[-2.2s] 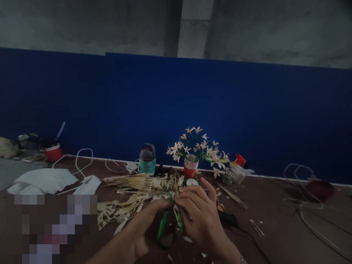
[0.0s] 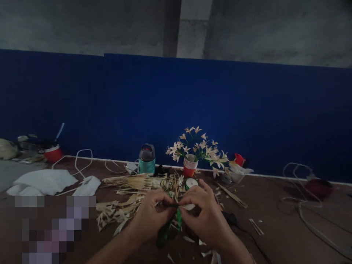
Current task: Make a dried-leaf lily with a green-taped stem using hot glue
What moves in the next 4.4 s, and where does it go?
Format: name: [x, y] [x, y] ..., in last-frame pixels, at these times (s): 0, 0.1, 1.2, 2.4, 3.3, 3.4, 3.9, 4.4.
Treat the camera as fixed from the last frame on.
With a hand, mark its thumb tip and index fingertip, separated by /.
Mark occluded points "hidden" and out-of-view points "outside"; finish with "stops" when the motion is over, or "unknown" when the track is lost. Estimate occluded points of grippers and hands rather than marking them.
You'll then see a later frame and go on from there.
dried-leaf lily with stem: [178, 206] [179, 208] [176, 202] [176, 202] [180, 216] [180, 216] [176, 202] [176, 201]
left hand: [175, 208]/[174, 210] [173, 210]/[175, 209] [177, 206]/[170, 206] [174, 204]/[170, 205] [176, 211]/[176, 214] [176, 211]/[176, 213] [175, 203]/[169, 203] [177, 202]/[173, 200]
right hand: [183, 206]/[181, 210] [184, 210]/[181, 213] [181, 201]/[175, 206] [179, 201]/[176, 204] [180, 217]/[181, 218] [180, 217]/[181, 218] [179, 200]/[176, 206] [179, 198]/[175, 203]

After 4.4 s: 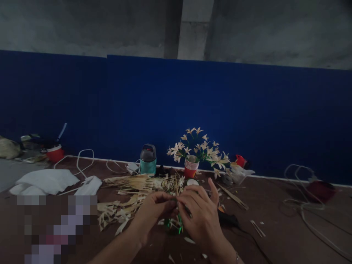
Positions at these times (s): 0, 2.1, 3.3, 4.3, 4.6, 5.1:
dried-leaf lily with stem: [178, 202] [182, 215] [178, 215] [177, 203] [176, 203] [176, 206]
shiny green ribbon tape: [177, 223] [179, 207] [173, 217] stops
left hand: [179, 203]/[175, 201] [181, 213]/[181, 211] [177, 205]/[173, 208] [177, 203]/[174, 205] [175, 202]/[174, 202] [175, 204]/[170, 209]
right hand: [181, 199]/[177, 203] [180, 215]/[180, 216] [176, 213]/[178, 216] [183, 205]/[180, 210] [181, 206]/[178, 211] [178, 212]/[175, 210]

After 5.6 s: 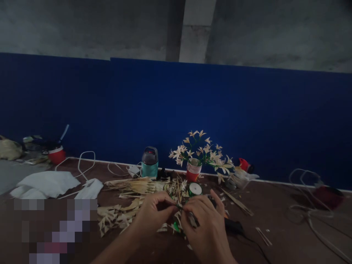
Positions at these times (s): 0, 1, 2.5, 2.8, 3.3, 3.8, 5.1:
dried-leaf lily with stem: [180, 208] [179, 210] [176, 211] [180, 220] [177, 217] [179, 208] [178, 209]
left hand: [180, 209]/[176, 209] [180, 210]/[174, 213] [173, 214]/[173, 213] [176, 216]/[177, 215] [177, 211]/[173, 214] [179, 210]/[177, 212] [174, 211]/[175, 212]
right hand: [187, 208]/[186, 217] [185, 211]/[184, 220] [179, 213]/[179, 218] [179, 216]/[180, 221] [178, 217]/[178, 214] [183, 209]/[180, 215] [183, 211]/[179, 217]

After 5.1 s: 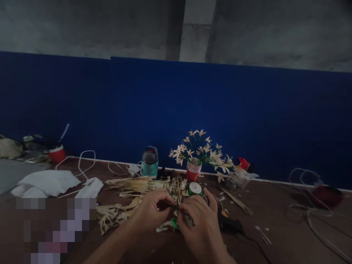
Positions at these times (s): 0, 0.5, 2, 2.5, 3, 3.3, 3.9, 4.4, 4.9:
dried-leaf lily with stem: [178, 208] [180, 227] [178, 210] [179, 229] [178, 210] [177, 223] [177, 212] [179, 228] [177, 226]
shiny green ribbon tape: [174, 223] [177, 219] [176, 223] [176, 218] [175, 221] [186, 217] [175, 223] [185, 219] [189, 202]
left hand: [174, 210]/[175, 210] [177, 217]/[176, 218] [180, 211]/[174, 211] [177, 218]/[175, 216] [178, 213]/[175, 212] [176, 216]/[177, 213] [176, 212]/[175, 215] [178, 219]/[176, 217] [176, 218]/[172, 219]
right hand: [183, 209]/[179, 215] [176, 224]/[178, 226] [183, 213]/[180, 219] [175, 223]/[178, 226] [182, 215]/[180, 219] [177, 219]/[179, 226] [182, 218]/[179, 219] [175, 225]/[177, 227] [173, 225]/[174, 225]

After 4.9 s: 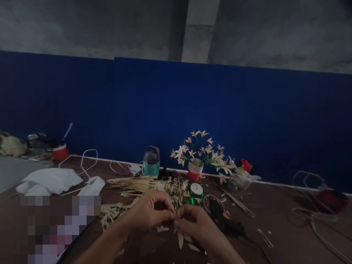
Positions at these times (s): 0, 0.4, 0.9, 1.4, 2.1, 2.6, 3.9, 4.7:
dried-leaf lily with stem: [178, 227] [178, 215] [180, 238] [176, 235] [175, 250] [181, 248] [177, 208] [174, 209]
shiny green ribbon tape: [191, 202] [175, 226] [191, 203] [187, 222] [189, 206] [191, 203] [188, 231] [184, 232]
left hand: [177, 218]/[174, 219] [177, 218]/[177, 216] [179, 225]/[176, 225] [175, 224]/[174, 220] [176, 250]/[181, 237] [182, 243]/[182, 231] [172, 211]/[173, 214] [171, 209]/[174, 212]
right hand: [174, 225]/[176, 225] [182, 220]/[180, 223] [177, 232]/[178, 231] [181, 204]/[178, 204] [176, 250]/[168, 235] [179, 244]/[179, 238] [179, 206]/[181, 212] [178, 206]/[178, 213]

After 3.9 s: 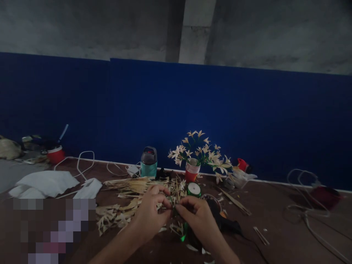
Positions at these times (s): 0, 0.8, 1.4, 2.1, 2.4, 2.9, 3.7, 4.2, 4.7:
dried-leaf lily with stem: [174, 208] [171, 209] [173, 209] [172, 208] [171, 210] [172, 208] [176, 213] [181, 216] [183, 223]
shiny green ribbon tape: [184, 230] [181, 231] [177, 222] [177, 224] [177, 225] [178, 226] [184, 232] [187, 232] [188, 225]
left hand: [169, 211]/[170, 214] [168, 209]/[171, 212] [170, 203]/[172, 206] [169, 205]/[174, 208] [167, 206]/[172, 207] [168, 204]/[172, 206] [178, 215]/[176, 218] [183, 219]/[179, 224] [182, 220]/[183, 224]
right hand: [176, 206]/[178, 212] [175, 206]/[175, 213] [176, 204]/[173, 206] [176, 203]/[174, 207] [176, 204]/[173, 206] [177, 204]/[175, 205] [183, 208]/[181, 207] [183, 210]/[182, 216] [188, 221]/[188, 226]

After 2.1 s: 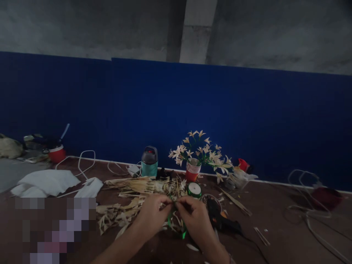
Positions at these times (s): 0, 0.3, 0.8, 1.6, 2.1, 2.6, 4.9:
dried-leaf lily with stem: [172, 208] [172, 209] [172, 208] [177, 213] [182, 216] [184, 223] [174, 228]
shiny green ribbon tape: [178, 224] [178, 225] [178, 226] [184, 232] [188, 232] [188, 224] [184, 220]
left hand: [170, 205]/[175, 207] [168, 205]/[172, 207] [168, 204]/[172, 206] [178, 214]/[176, 218] [183, 219]/[180, 223] [183, 220]/[183, 224] [176, 222]/[176, 228]
right hand: [177, 203]/[174, 207] [176, 204]/[173, 206] [178, 204]/[175, 204] [184, 208]/[181, 206] [183, 210]/[182, 216] [188, 221]/[189, 226] unknown

